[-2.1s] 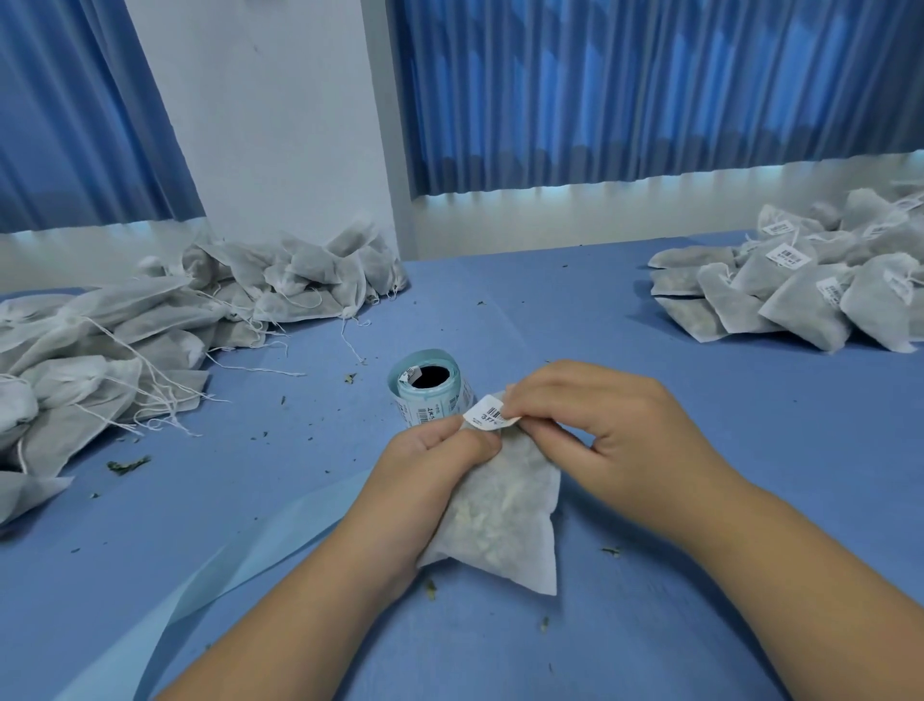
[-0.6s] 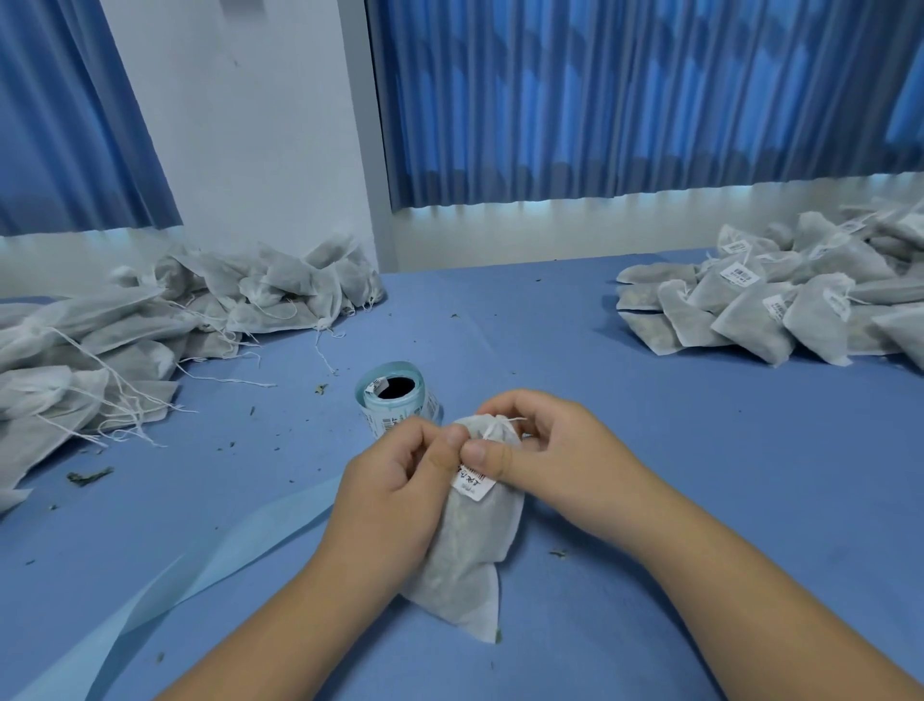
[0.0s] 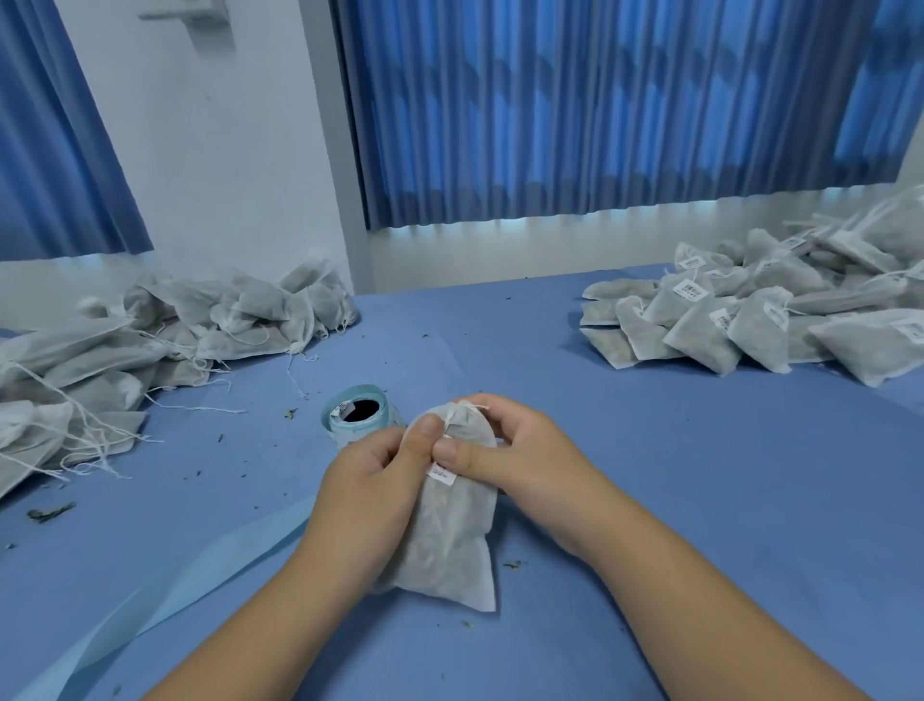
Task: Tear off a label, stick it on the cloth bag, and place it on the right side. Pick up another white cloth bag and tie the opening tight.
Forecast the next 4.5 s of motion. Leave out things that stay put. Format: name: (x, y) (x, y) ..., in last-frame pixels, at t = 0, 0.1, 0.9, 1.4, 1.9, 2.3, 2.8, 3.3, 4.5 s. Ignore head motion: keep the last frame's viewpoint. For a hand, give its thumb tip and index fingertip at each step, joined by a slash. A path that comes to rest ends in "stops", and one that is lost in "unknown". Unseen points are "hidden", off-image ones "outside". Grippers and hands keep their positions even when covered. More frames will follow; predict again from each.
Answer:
white cloth drawstring bag: (445, 517) (446, 506) (644, 299) (692, 292) stops
white barcode label: (443, 468) (444, 459) (654, 253) (704, 274) stops
white cloth drawstring bag: hidden hidden hidden hidden hidden (19, 447) (15, 449) (64, 390) (461, 451)
left hand: (434, 411)/(442, 462) (438, 402)/(453, 448) (524, 321)/(552, 346) (466, 349)/(481, 351) (212, 409)/(228, 416) (76, 439)/(68, 411) outside/(3, 440) (118, 347)/(119, 343) (485, 375)/(504, 380)
right hand: (433, 448)/(433, 423) (439, 439)/(435, 417) (670, 331)/(663, 328) (541, 375)/(536, 377) (286, 388)/(273, 381) (297, 405)/(292, 407) (283, 415)/(277, 420) (283, 406)/(277, 403) (515, 371)/(517, 389)

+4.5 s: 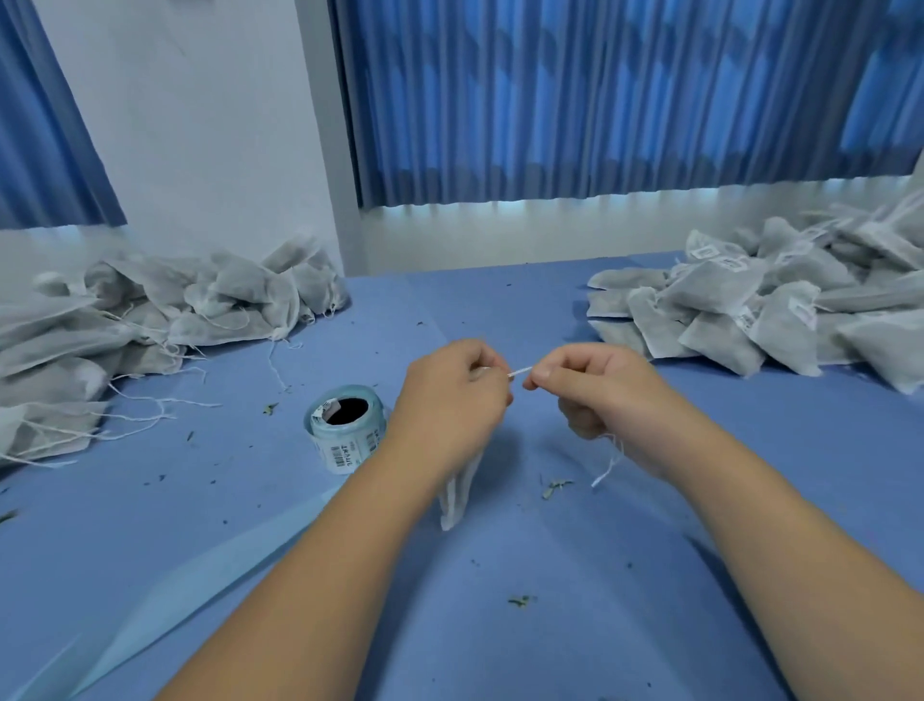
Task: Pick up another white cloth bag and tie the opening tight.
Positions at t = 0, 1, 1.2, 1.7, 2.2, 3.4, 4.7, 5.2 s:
white cloth drawstring bag: (462, 465) (490, 483) (490, 481) (476, 500) (471, 496) (476, 499) (476, 507) (477, 511)
left hand: (490, 376)/(513, 383) (546, 416)/(560, 438) (543, 408)/(561, 429) (528, 406)/(550, 450) (540, 421)/(548, 450) (540, 428)/(540, 454) (544, 442)/(542, 470) (549, 450)/(548, 460)
right hand: (526, 372)/(528, 394) (556, 379)/(557, 395) (557, 376)/(550, 393) (542, 418)/(550, 447) (550, 424)/(559, 447) (550, 425)/(547, 434) (549, 441)/(544, 445) (544, 452)/(550, 447)

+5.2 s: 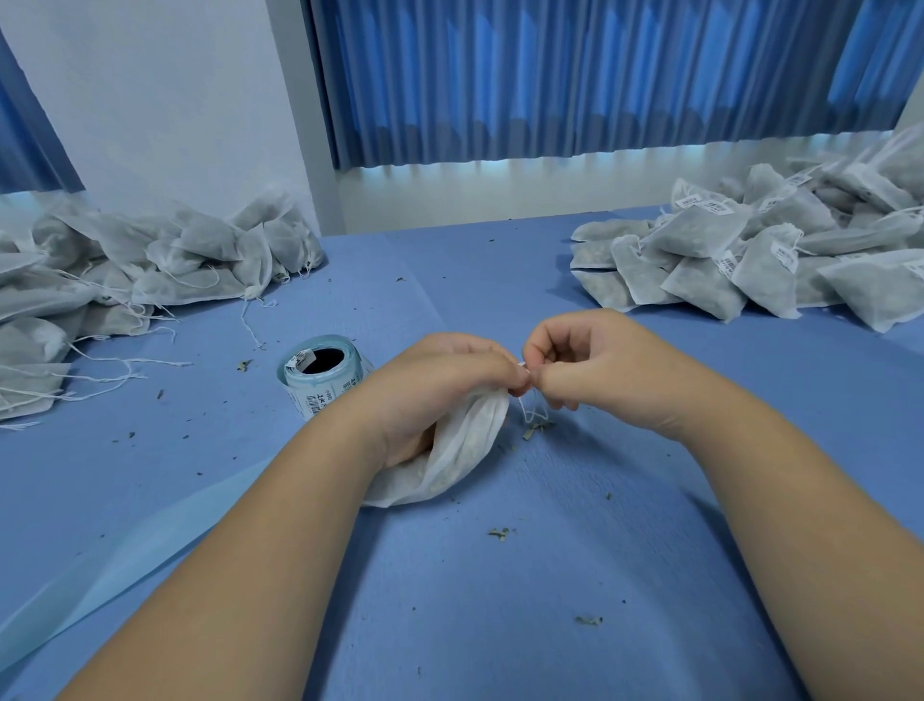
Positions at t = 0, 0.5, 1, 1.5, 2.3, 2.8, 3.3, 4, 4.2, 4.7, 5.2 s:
left hand: (527, 386)/(526, 396) (526, 380)/(519, 385) (528, 373)/(523, 389) (520, 368)/(513, 385) (511, 361)/(514, 384) (516, 369)/(519, 389) (519, 366)/(526, 379) (510, 358)/(508, 377) (515, 361)/(512, 381) (506, 350)/(505, 365) (490, 344)/(492, 361)
right hand: (522, 389)/(529, 384) (538, 389)/(536, 390) (526, 372)/(531, 363) (534, 376)/(517, 377) (535, 376)/(517, 366) (532, 360)/(517, 346) (534, 346)/(524, 344) (512, 365)/(511, 365) (513, 367)/(522, 373) (548, 333)/(555, 341) (535, 358)/(551, 359)

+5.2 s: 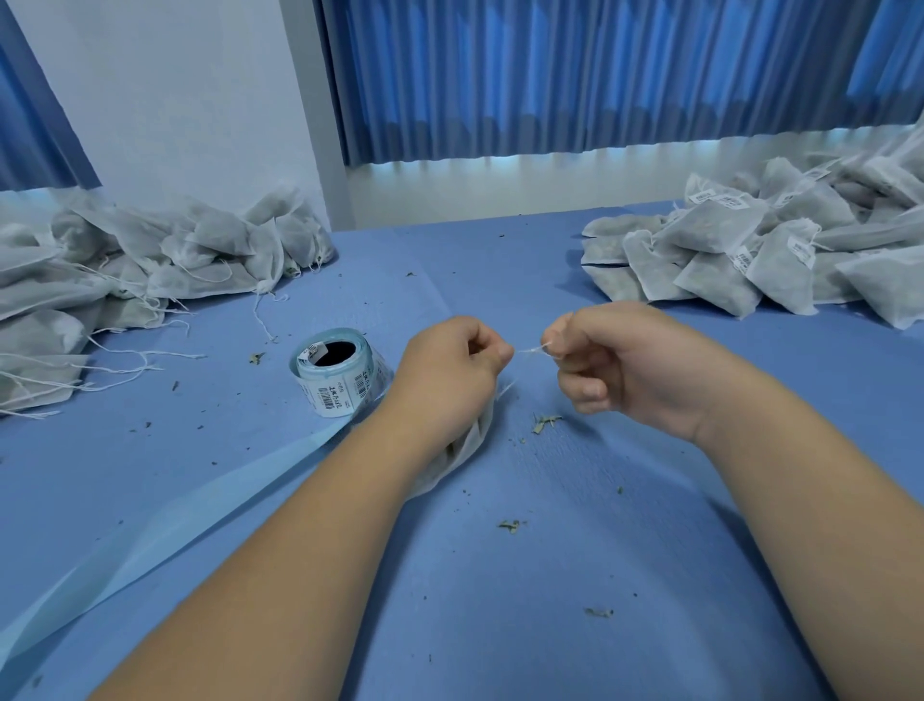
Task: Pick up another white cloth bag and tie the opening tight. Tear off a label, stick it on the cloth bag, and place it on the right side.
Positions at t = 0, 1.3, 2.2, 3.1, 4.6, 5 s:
white cloth drawstring bag: (458, 447) (458, 437) (515, 426) (501, 417) (345, 471) (262, 493)
left hand: (502, 338)/(503, 354) (493, 318)/(499, 338) (547, 359)/(517, 387) (523, 347)/(499, 374) (337, 426)/(339, 429) (236, 424)/(244, 432)
right hand: (547, 352)/(564, 352) (564, 339)/(615, 333) (639, 237)/(661, 254) (529, 386)/(505, 388) (461, 374)/(435, 376) (343, 404)/(307, 354)

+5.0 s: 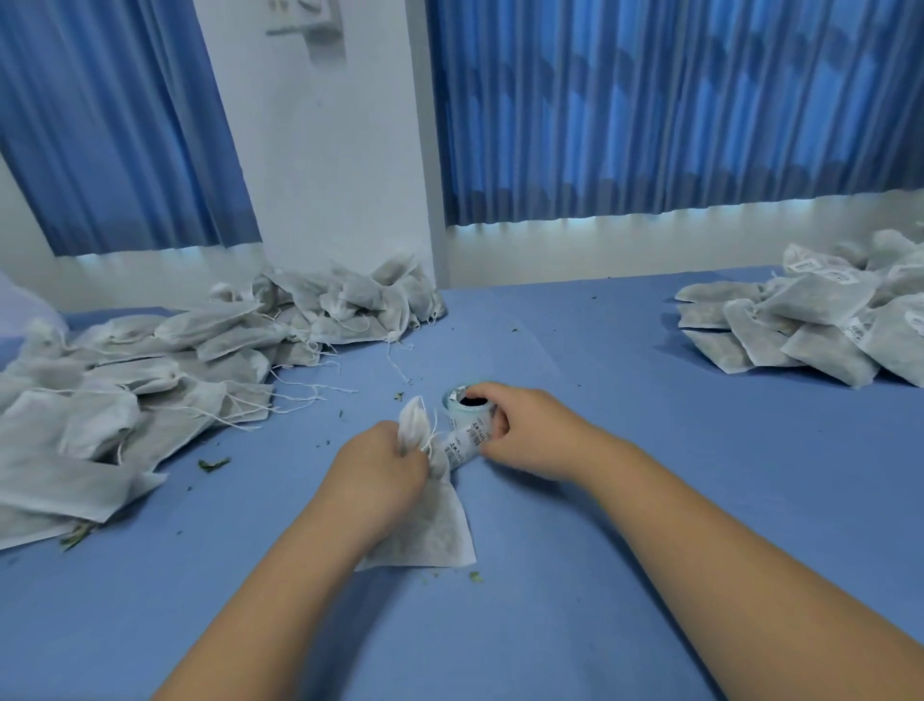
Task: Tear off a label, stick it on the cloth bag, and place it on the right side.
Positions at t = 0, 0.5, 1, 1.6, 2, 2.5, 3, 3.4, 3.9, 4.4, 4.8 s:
white cloth drawstring bag: (424, 504) (413, 486) (413, 489) (420, 491) (423, 494) (415, 489) (412, 489) (410, 489) (410, 490) (410, 489) (473, 484)
white barcode label: (452, 452) (470, 431) (462, 432) (467, 438) (469, 442) (473, 447) (490, 442) (492, 444) (490, 448) (501, 447) (557, 368)
roll of labels with blue backing strip: (472, 415) (495, 401) (495, 399) (495, 397) (495, 397) (489, 399) (488, 402) (491, 401) stops
left hand: (409, 447)/(412, 454) (399, 435)/(387, 447) (394, 439)/(390, 442) (400, 443)/(395, 450) (401, 444)/(396, 452) (392, 440)/(385, 450) (389, 439)/(385, 451) (386, 439)/(383, 453) (385, 439)/(385, 450) (385, 439)/(381, 452) (457, 440)/(452, 448)
right hand: (485, 438)/(456, 396) (502, 412)/(502, 400) (448, 443)/(451, 426) (458, 444)/(467, 441) (469, 446)/(468, 444) (484, 439)/(477, 424) (502, 433)/(486, 421) (506, 432)/(485, 424) (500, 439)/(469, 434) (518, 444)/(473, 431) (574, 380)/(536, 381)

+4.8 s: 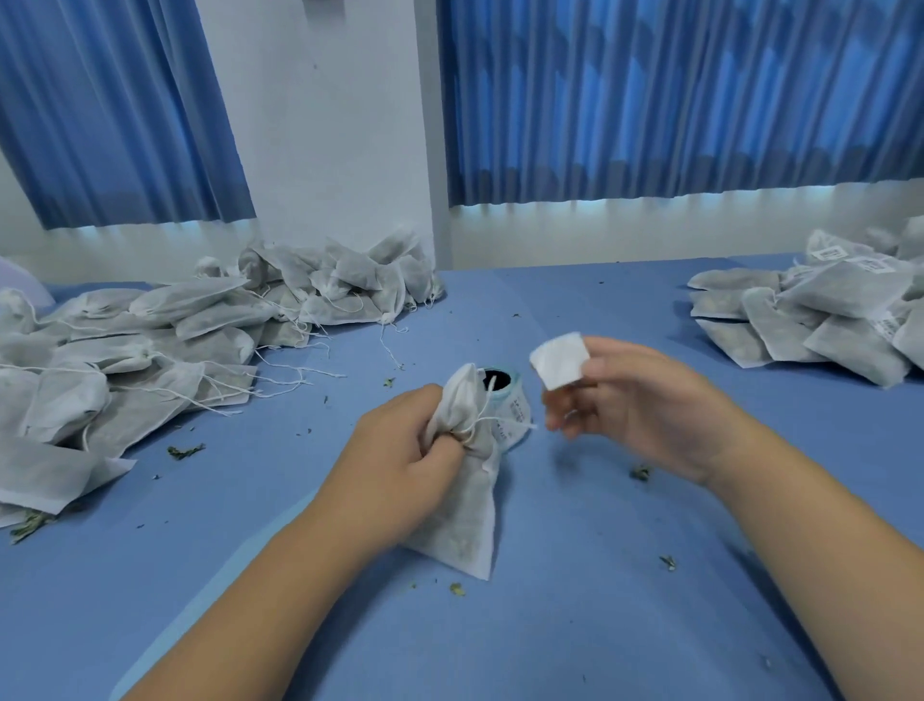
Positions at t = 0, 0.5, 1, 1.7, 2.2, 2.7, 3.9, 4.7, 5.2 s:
white cloth drawstring bag: (461, 486) (591, 445) (605, 447) (599, 447) (597, 457) (593, 432) (607, 441) (786, 443) outside
white barcode label: (559, 360) (620, 320) (605, 349) (605, 379) (612, 402) (593, 380) (598, 396) (769, 386) outside
left hand: (444, 437)/(439, 445) (605, 403)/(599, 406) (607, 414)/(609, 397) (600, 411)/(617, 404) (597, 422)/(615, 416) (578, 372)/(596, 377) (583, 373)/(602, 395) (769, 399)/(788, 402) (922, 314)/outside
right hand: (578, 374)/(535, 373) (637, 336)/(596, 337) (615, 361)/(597, 352) (619, 379)/(595, 381) (628, 407)/(595, 404) (599, 370)/(609, 385) (595, 423)/(590, 381) (776, 401)/(758, 416) outside

